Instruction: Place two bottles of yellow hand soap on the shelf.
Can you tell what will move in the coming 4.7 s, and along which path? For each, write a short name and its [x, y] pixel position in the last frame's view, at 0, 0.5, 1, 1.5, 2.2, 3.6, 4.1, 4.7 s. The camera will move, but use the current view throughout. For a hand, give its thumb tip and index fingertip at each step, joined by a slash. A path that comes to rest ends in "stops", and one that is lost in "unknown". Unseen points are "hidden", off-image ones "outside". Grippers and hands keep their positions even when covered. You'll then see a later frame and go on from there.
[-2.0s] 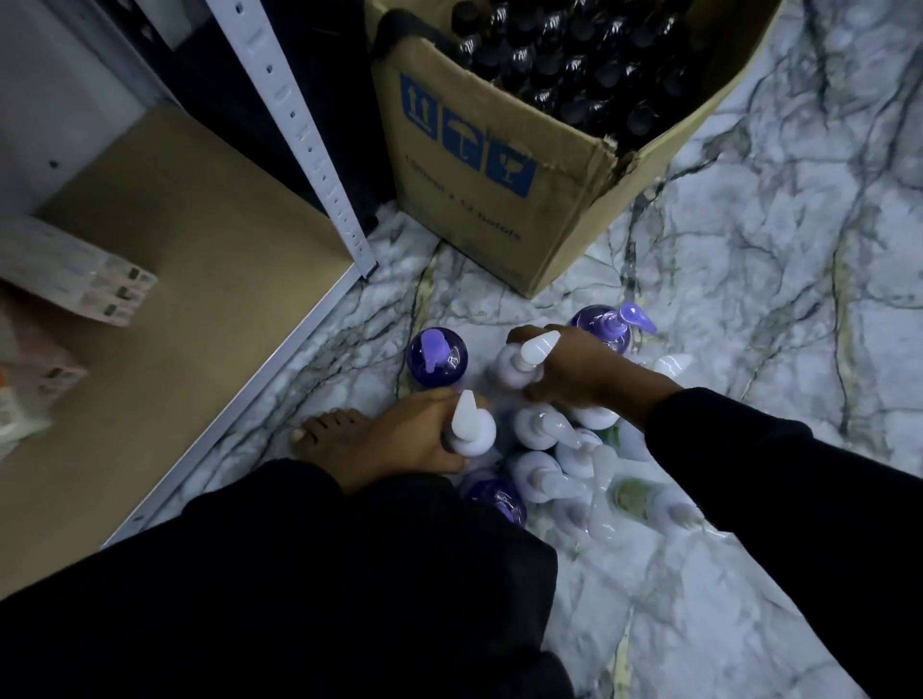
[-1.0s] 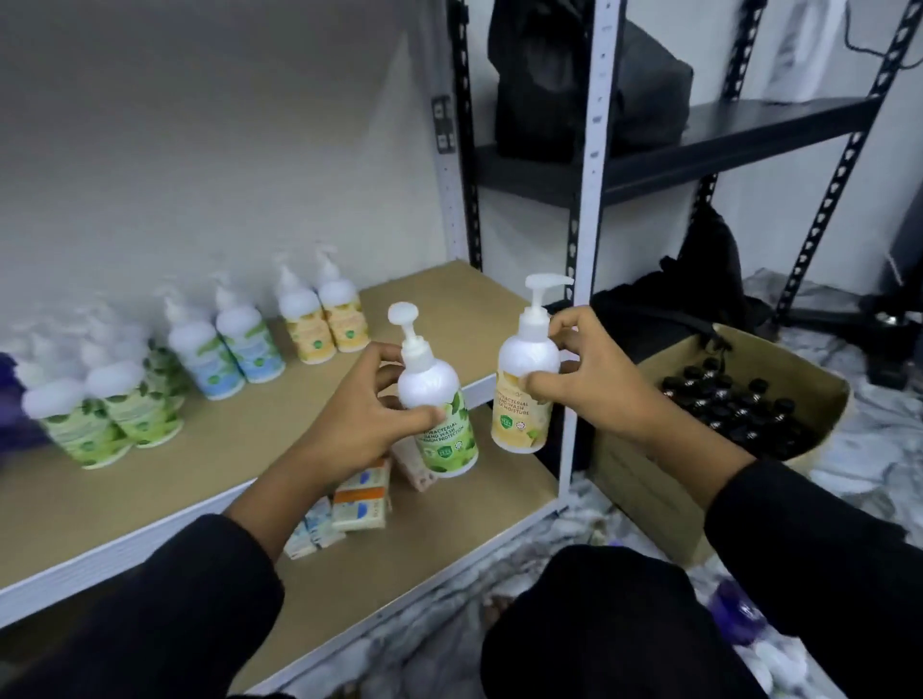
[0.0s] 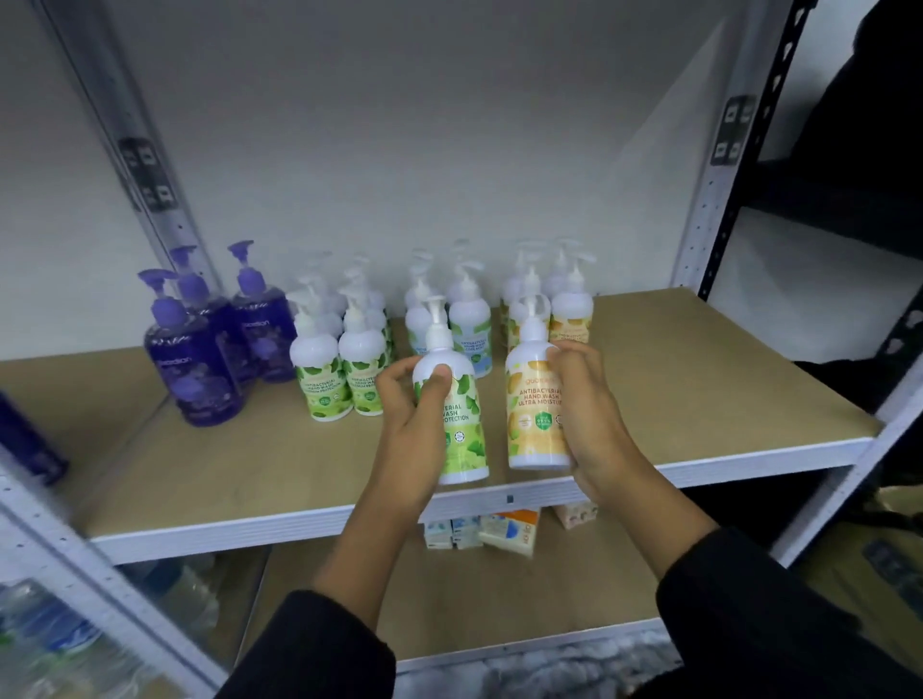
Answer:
green-label hand soap pump bottle: [450, 411] [435, 409] [477, 386] [481, 384] [465, 392] [408, 402] [294, 419] [299, 430]
yellow-label hand soap pump bottle: [537, 401] [514, 414] [551, 372] [555, 367] [543, 350] stops
left hand: [445, 361]/[432, 357] [460, 399]/[420, 361] [501, 386]/[462, 346] [505, 382]/[465, 344] [487, 392]/[448, 357] [434, 410]/[389, 358] [321, 433]/[271, 379] [320, 474]/[268, 437]
right hand: [547, 351]/[546, 344] [491, 411]/[511, 357] [528, 370]/[559, 324] [528, 389]/[568, 335] [525, 387]/[561, 327] [461, 422]/[465, 407] [405, 439]/[417, 437] [405, 439]/[418, 434]

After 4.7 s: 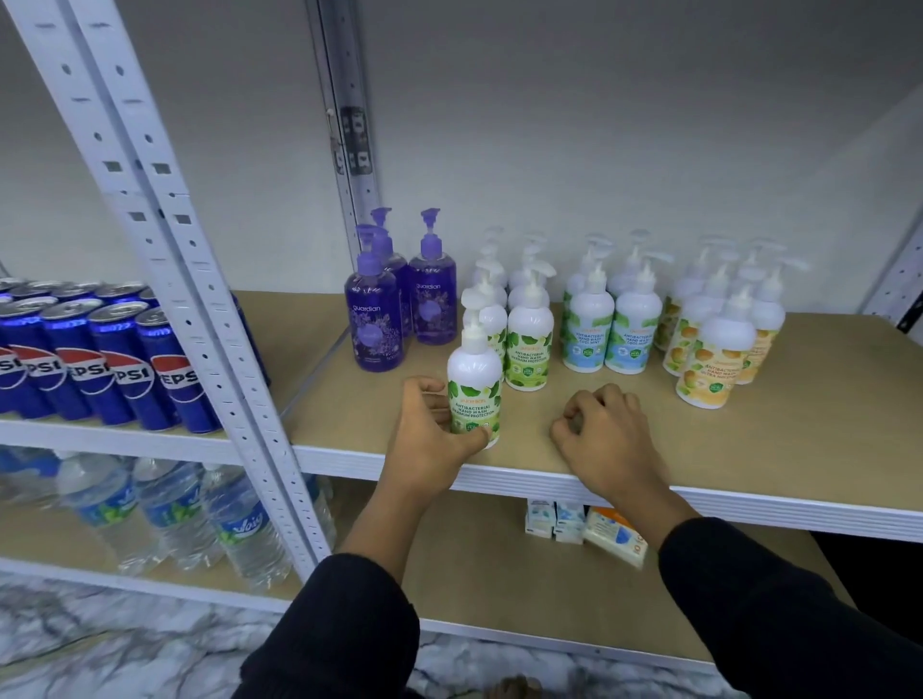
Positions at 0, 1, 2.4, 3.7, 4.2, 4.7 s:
green-label hand soap pump bottle: [475, 389] [481, 358] hidden hidden hidden hidden
left hand: [489, 433]/[446, 389] [500, 402]/[457, 364] outside outside outside outside
right hand: [562, 419]/[572, 417] [562, 417]/[571, 418] outside outside outside outside

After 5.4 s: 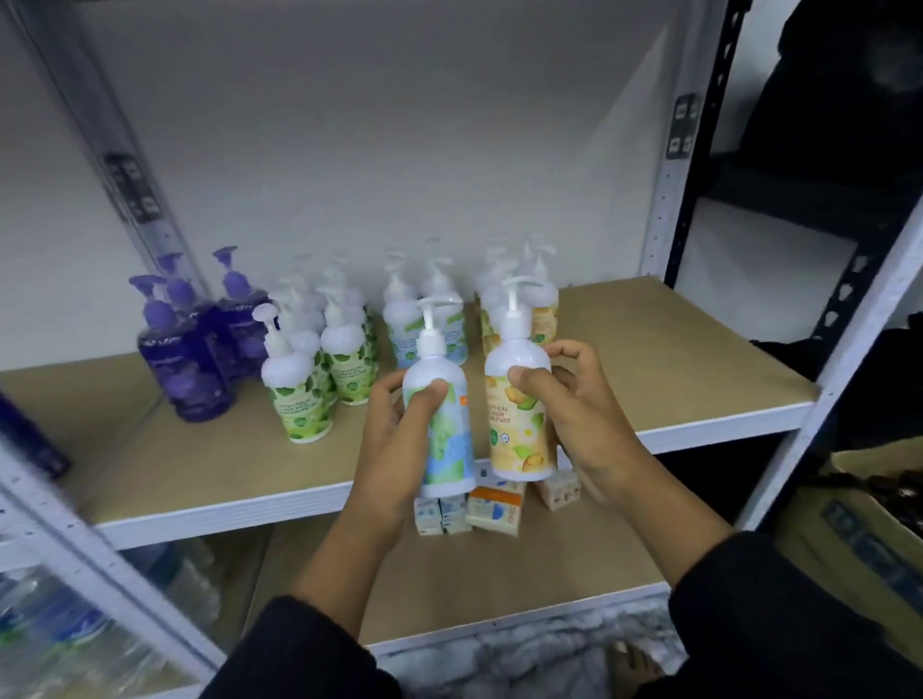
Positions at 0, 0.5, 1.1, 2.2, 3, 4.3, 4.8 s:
blue-label hand soap pump bottle: [440, 421] [399, 414] [393, 416] [496, 369] [496, 374] [486, 374] [437, 388]
yellow-label hand soap pump bottle: [519, 404] [482, 395] [473, 386] [576, 350] [573, 353] [551, 328] [551, 332]
left hand: [433, 382]/[427, 372] [415, 380]/[386, 373] [397, 392]/[380, 374] [509, 369]/[474, 332] [510, 371]/[471, 341] [502, 368]/[462, 342] [453, 380]/[415, 359]
right hand: [513, 376]/[536, 355] [471, 357]/[486, 352] [453, 373]/[472, 339] [557, 359]/[585, 305] [556, 389]/[593, 324] [534, 356]/[562, 304] [491, 385]/[499, 369]

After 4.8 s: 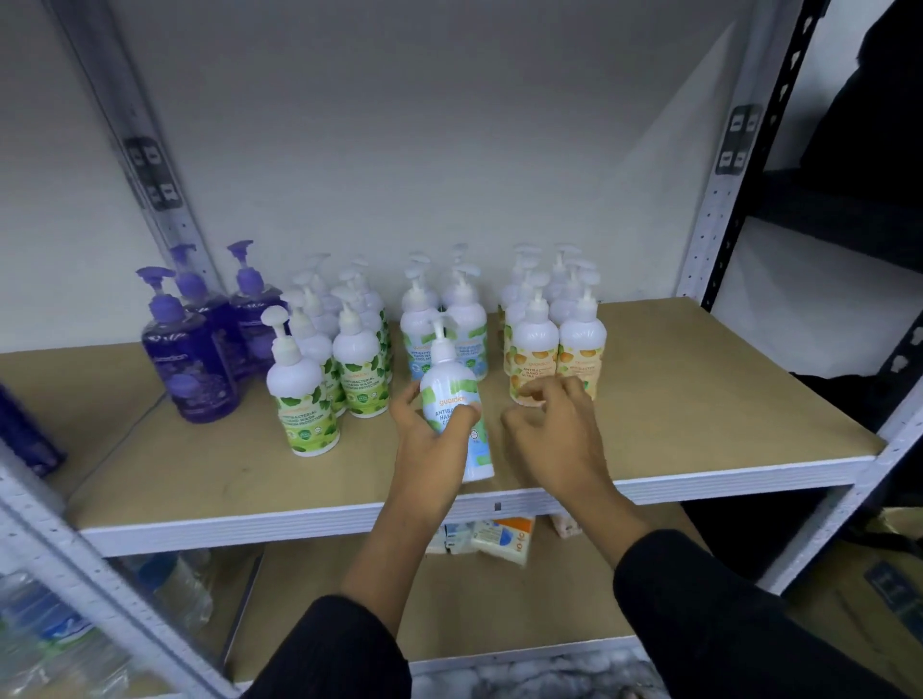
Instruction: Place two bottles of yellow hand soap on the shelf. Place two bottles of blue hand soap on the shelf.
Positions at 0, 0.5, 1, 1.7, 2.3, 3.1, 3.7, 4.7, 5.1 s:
blue-label hand soap pump bottle: [454, 414] [389, 404] [416, 408] [423, 376] [426, 366] [426, 357] stops
left hand: [472, 404]/[432, 377] [418, 411]/[376, 372] [450, 442]/[398, 391] [443, 409]/[407, 385] [443, 397]/[411, 375] [444, 425]/[415, 398] [784, 543]/[778, 520] outside outside
right hand: [512, 411]/[521, 392] [461, 433]/[472, 425] [467, 433]/[477, 424] [468, 431]/[475, 422] [468, 431]/[475, 423] [472, 434]/[474, 430] [868, 572]/[863, 572] outside outside

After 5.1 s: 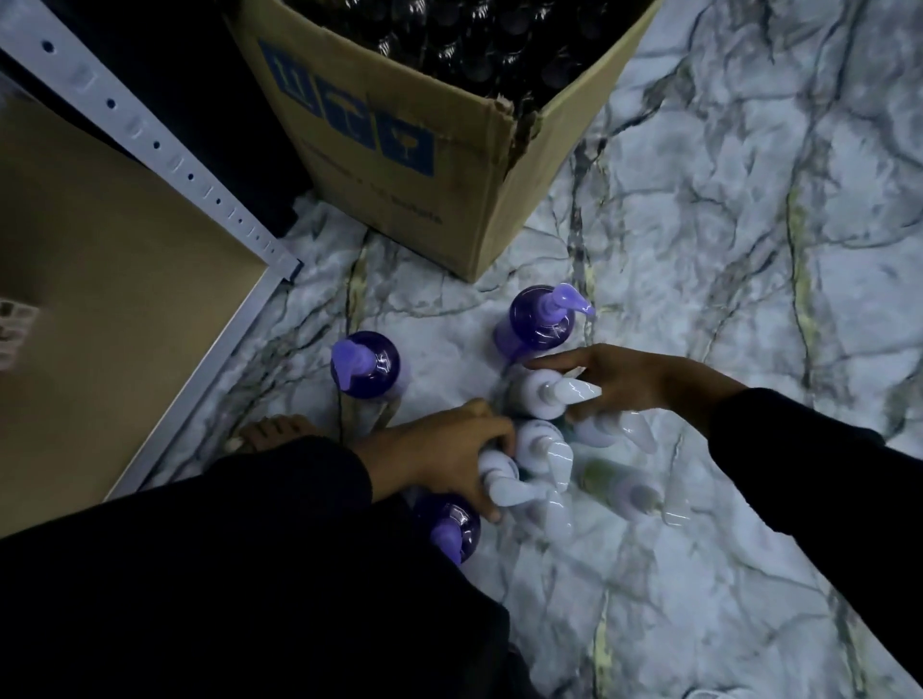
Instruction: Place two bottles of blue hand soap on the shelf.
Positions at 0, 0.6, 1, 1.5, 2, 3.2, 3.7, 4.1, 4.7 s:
blue-label hand soap pump bottle: [498, 474] [466, 433] [419, 435] hidden hidden hidden hidden hidden hidden
left hand: [500, 519]/[506, 459] [462, 464]/[485, 423] [409, 472]/[442, 412] unknown
right hand: [581, 414]/[524, 381] [551, 421]/[515, 381] [569, 431]/[536, 383] unknown

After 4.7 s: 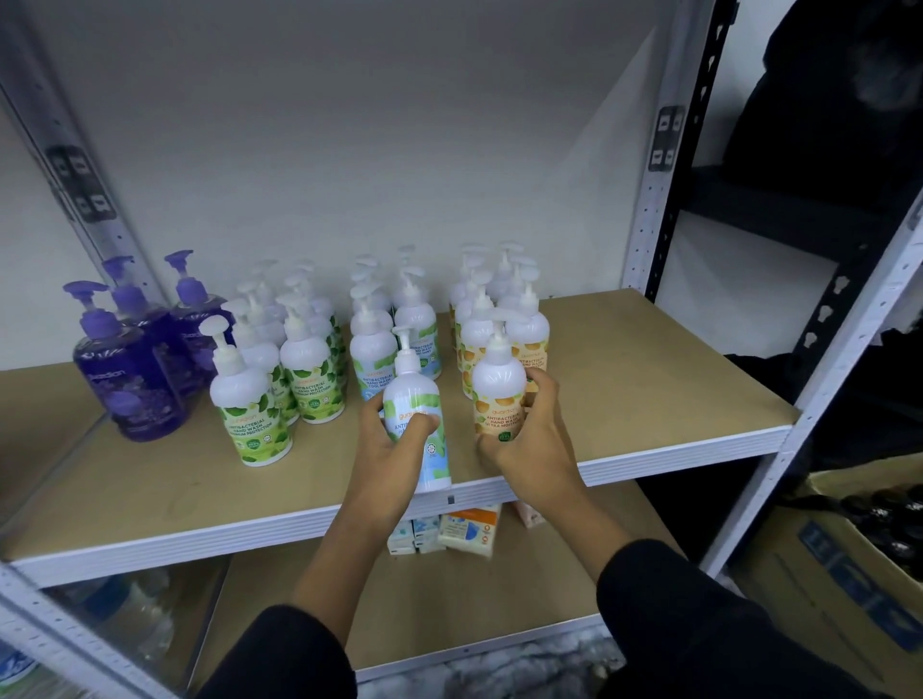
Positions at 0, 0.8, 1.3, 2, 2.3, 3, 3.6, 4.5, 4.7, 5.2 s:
blue-label hand soap pump bottle: [415, 425] [412, 425] [388, 432] [379, 420] [425, 401] [427, 387] [420, 359] stops
yellow-label hand soap pump bottle: [499, 393] [492, 374] [490, 373] [492, 381] stops
left hand: [429, 412]/[408, 387] [423, 413]/[406, 392] [399, 422]/[380, 398] [401, 415]/[367, 377] [446, 406]/[414, 362] [451, 424]/[409, 404] [442, 388]/[409, 389] [442, 383]/[415, 388] [418, 397]/[382, 393] [391, 394]/[358, 383]
right hand: [475, 436]/[517, 370] [472, 410]/[508, 352] [471, 390]/[513, 343] [512, 433]/[521, 437] [518, 410]/[527, 415] stops

